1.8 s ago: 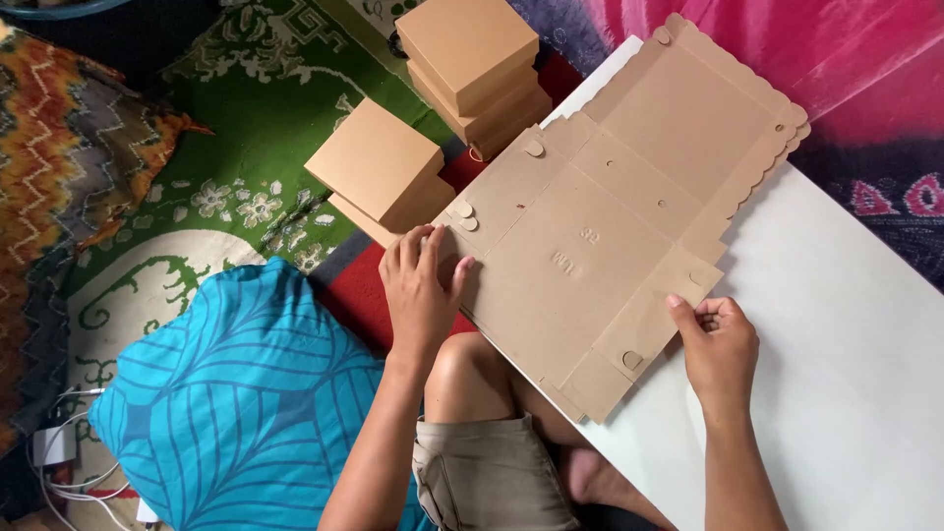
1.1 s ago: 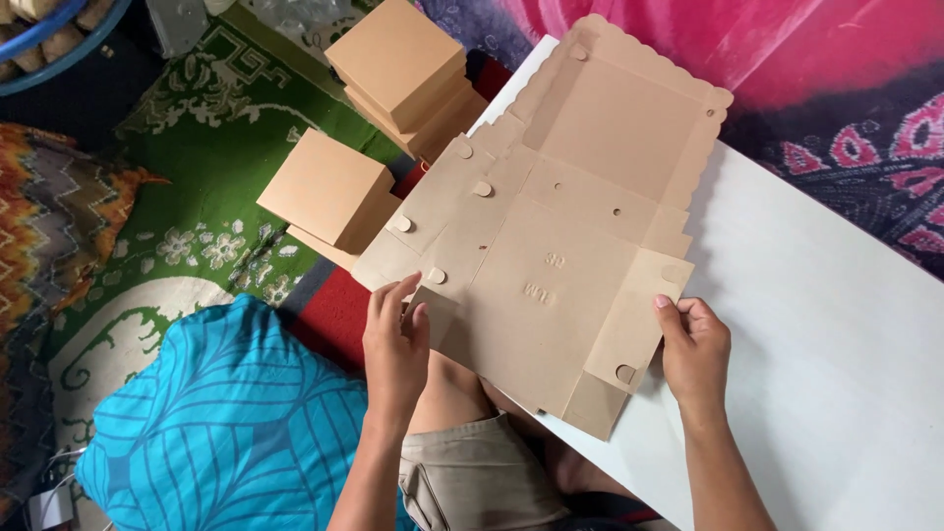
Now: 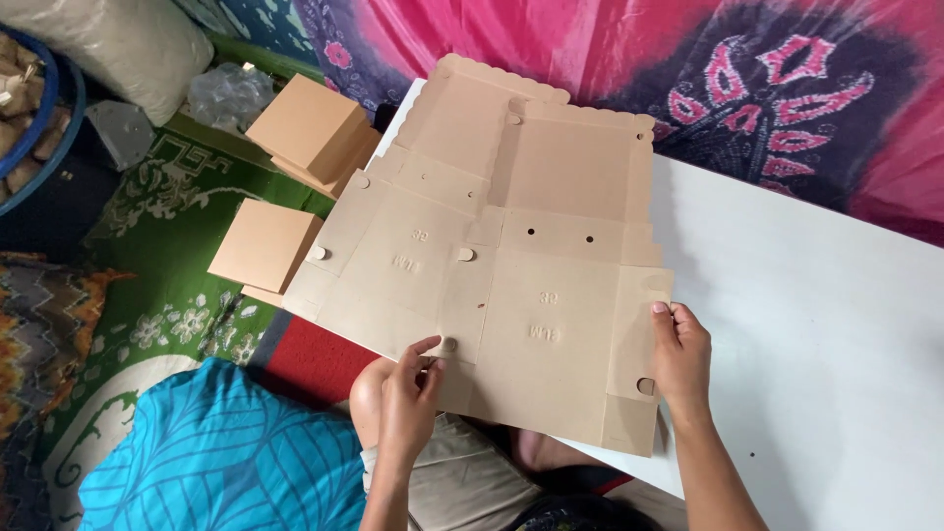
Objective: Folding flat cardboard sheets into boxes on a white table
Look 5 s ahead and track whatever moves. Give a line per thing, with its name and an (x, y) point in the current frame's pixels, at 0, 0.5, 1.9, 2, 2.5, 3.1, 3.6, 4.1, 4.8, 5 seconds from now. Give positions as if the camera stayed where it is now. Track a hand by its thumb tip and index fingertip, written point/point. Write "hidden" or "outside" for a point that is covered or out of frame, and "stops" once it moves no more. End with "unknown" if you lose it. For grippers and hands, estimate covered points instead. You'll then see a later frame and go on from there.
flat die-cut cardboard box sheet: (558, 245) (681, 312) (774, 342) (764, 335) (751, 320) (766, 323) (723, 368) (778, 459) (775, 435) (777, 434)
left hand: (439, 365)/(438, 342) (527, 412)/(531, 388) (691, 478)/(692, 425) (684, 468)/(686, 415) (681, 457)/(684, 407) (679, 458)/(687, 409) (659, 340)/(640, 300) (726, 427)/(729, 384) (599, 363)/(593, 314) (644, 362)/(628, 312)
right hand: (659, 309)/(648, 322) (779, 405)/(756, 408) (701, 469)/(718, 426) (690, 451)/(701, 410) (717, 299)/(725, 269) (754, 237)/(781, 215) (820, 383)/(822, 377) (739, 424)/(749, 385) (727, 405)/(734, 363) (726, 403)/(734, 362)

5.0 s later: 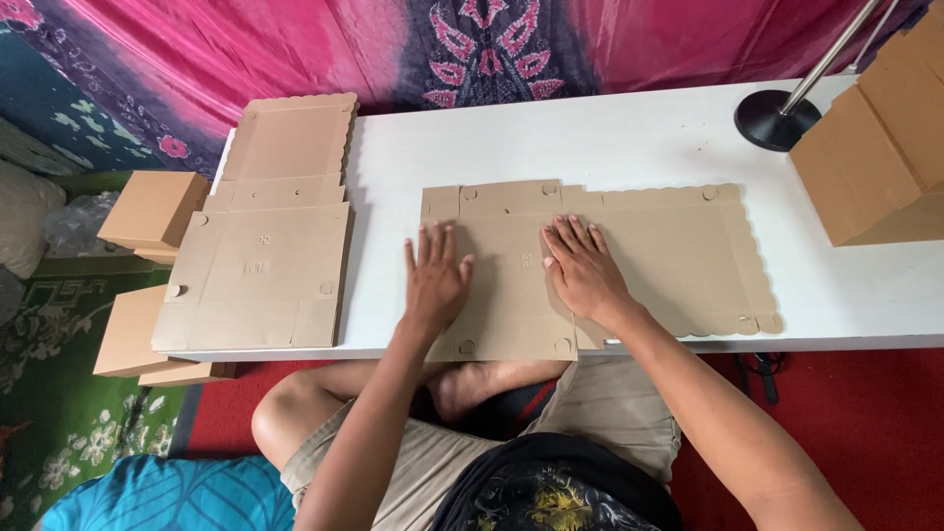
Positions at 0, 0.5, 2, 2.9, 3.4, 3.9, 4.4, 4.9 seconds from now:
flat die-cut cardboard box sheet: (590, 263) (588, 262) (586, 242) (587, 228) (584, 227) (583, 228) (587, 225) (591, 226)
left hand: (469, 254)/(451, 228) (498, 223)/(481, 196) (483, 328)/(480, 272) (480, 305)/(480, 255) (479, 304)/(479, 260) (570, 345)/(555, 297) (503, 369)/(483, 322) (482, 337)/(476, 300)
right hand: (548, 259)/(546, 230) (548, 258)/(545, 230) (520, 210)/(530, 184) (556, 308)/(549, 277) (554, 297)/(549, 276) stops

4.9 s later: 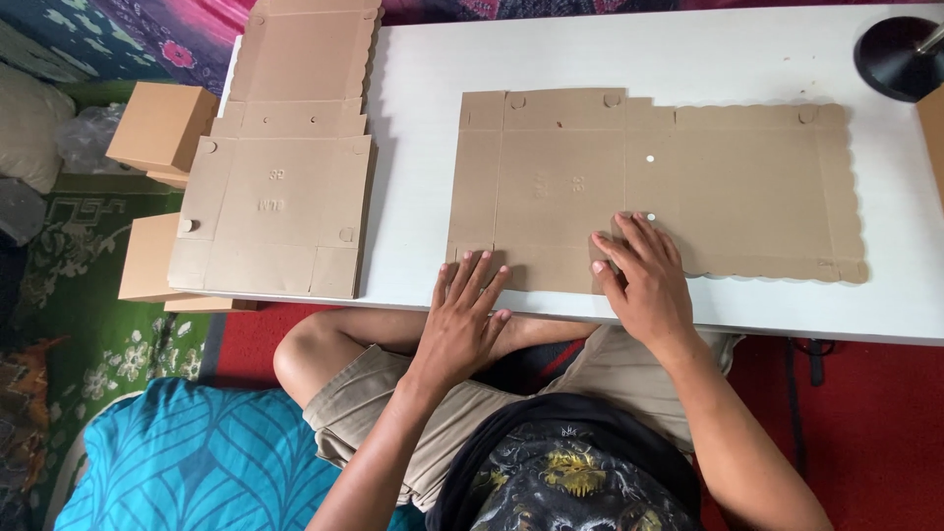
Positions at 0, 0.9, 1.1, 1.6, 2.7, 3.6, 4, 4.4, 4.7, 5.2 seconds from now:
flat die-cut cardboard box sheet: (647, 189) (645, 189) (639, 190) (635, 187) (634, 188) stops
left hand: (512, 310)/(506, 267) (576, 270)/(567, 227) (525, 240)/(509, 199) (523, 239)/(506, 196) (525, 244)/(506, 203) stops
right hand: (594, 264)/(592, 238) (608, 263)/(586, 235) (610, 265)/(584, 238) (590, 267)/(588, 240) (650, 135)/(668, 111) (622, 172)/(639, 140) (621, 242)/(639, 204) (584, 184)/(599, 159) (561, 143)/(576, 115) (558, 149)/(574, 116)

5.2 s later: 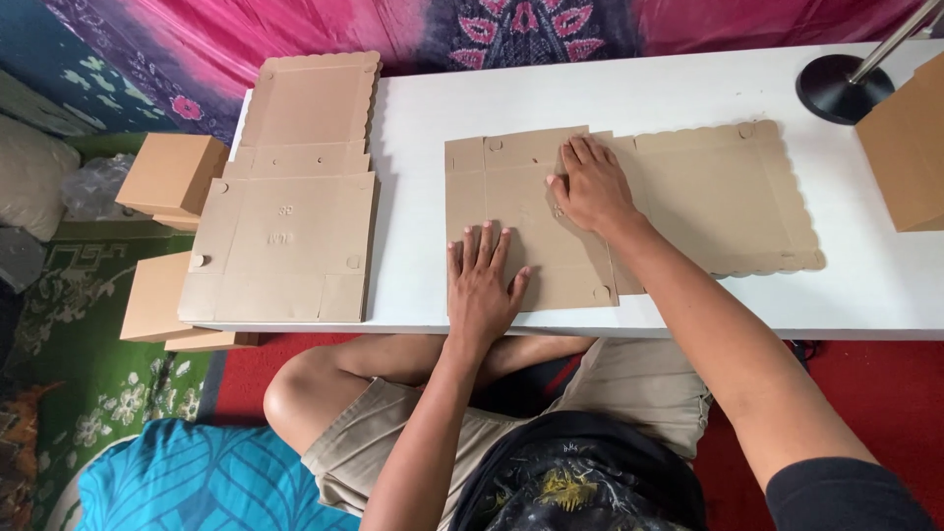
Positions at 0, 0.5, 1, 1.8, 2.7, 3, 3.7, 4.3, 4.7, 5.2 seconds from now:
left hand: (525, 269)/(507, 231) (525, 268)/(507, 229) (525, 269)/(507, 230) (525, 265)/(507, 227) (531, 269)/(511, 234) (531, 266)/(509, 232) (527, 276)/(509, 236) (519, 300)/(503, 245) (507, 311)/(507, 296) (515, 332)/(514, 285)
right hand: (555, 179)/(567, 149) (495, 161)/(495, 148) (492, 164)/(494, 155) (552, 137)/(551, 126) (571, 130)/(573, 129) (584, 128)/(576, 115) (585, 249)/(583, 223) (589, 286)/(593, 253) (597, 291)/(592, 276) (579, 335)/(582, 283)

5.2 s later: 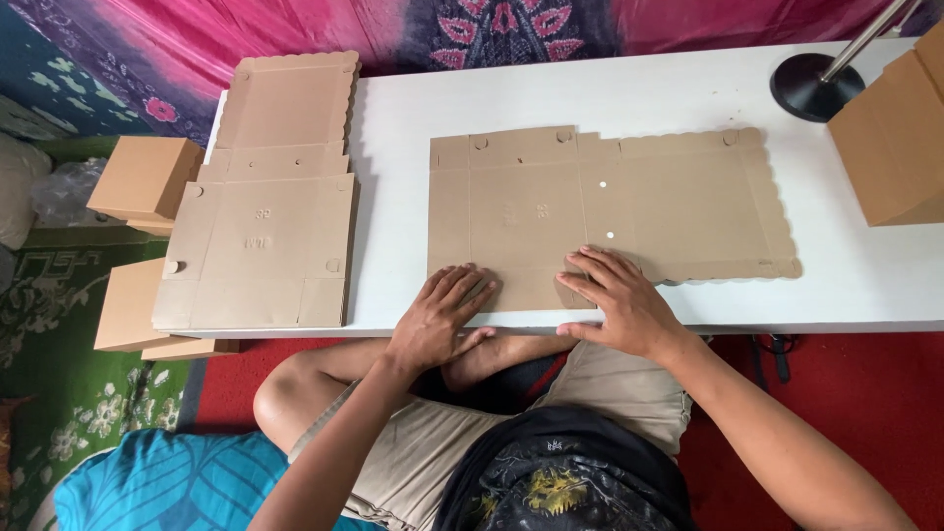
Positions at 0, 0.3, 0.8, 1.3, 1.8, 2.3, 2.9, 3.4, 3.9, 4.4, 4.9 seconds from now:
flat die-cut cardboard box sheet: (605, 211) (608, 226) (606, 232) (606, 228) (604, 227) (606, 231) (607, 232) (602, 228) (600, 222) stops
left hand: (496, 329)/(494, 283) (489, 330)/(486, 294) (487, 335)/(484, 301) (477, 264)/(467, 274) (470, 310)/(475, 297) (479, 270)/(472, 252) (491, 318)/(482, 304) (489, 317)/(491, 290) (489, 313)/(490, 284) (489, 311)/(489, 284) (482, 307)/(485, 279)
right hand: (558, 331)/(561, 280) (563, 331)/(557, 290) (574, 314)/(564, 294) (579, 257)/(580, 260) (584, 293)/(587, 290) (583, 264)/(597, 275) (600, 233)/(599, 268) (590, 204)/(604, 241) (556, 251)/(578, 290) (634, 220)/(654, 259) (711, 208)/(722, 248)

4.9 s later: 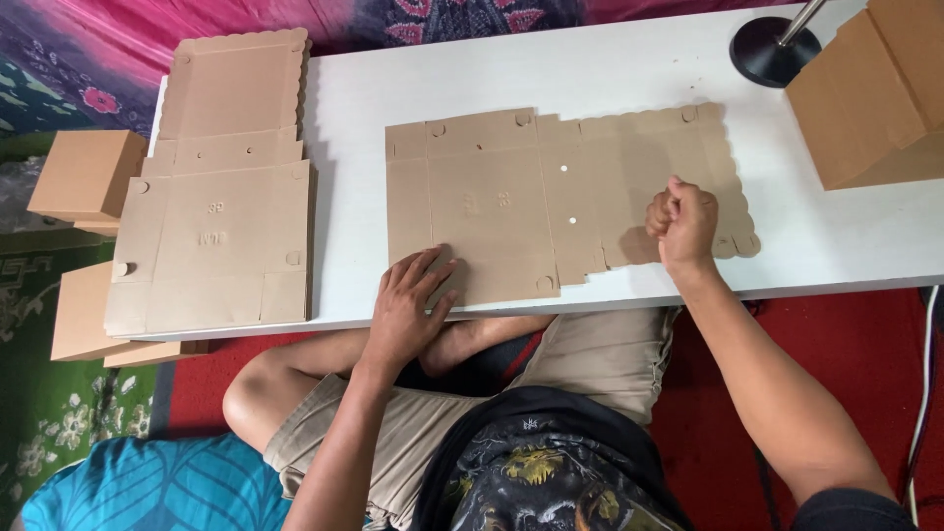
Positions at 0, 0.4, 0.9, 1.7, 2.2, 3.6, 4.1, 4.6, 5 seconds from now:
flat die-cut cardboard box sheet: (566, 196) (555, 198) (558, 197) (557, 195) (547, 186) (552, 181) (561, 187) stops
left hand: (453, 293)/(455, 265) (441, 294)/(442, 262) (441, 294)/(443, 261) (440, 291)/(445, 258) (438, 286)/(439, 257) (444, 280)/(443, 250) (424, 202)/(425, 208) (465, 218)/(451, 250) (532, 194)/(508, 222)
right hand: (674, 179)/(687, 219) (745, 176)/(750, 212) (751, 57)/(747, 71) (583, 65)/(583, 102) (510, 57)/(512, 95) (395, 112)/(415, 152) (534, 214)/(545, 246) (530, 219)/(543, 255) (555, 196)/(564, 230)

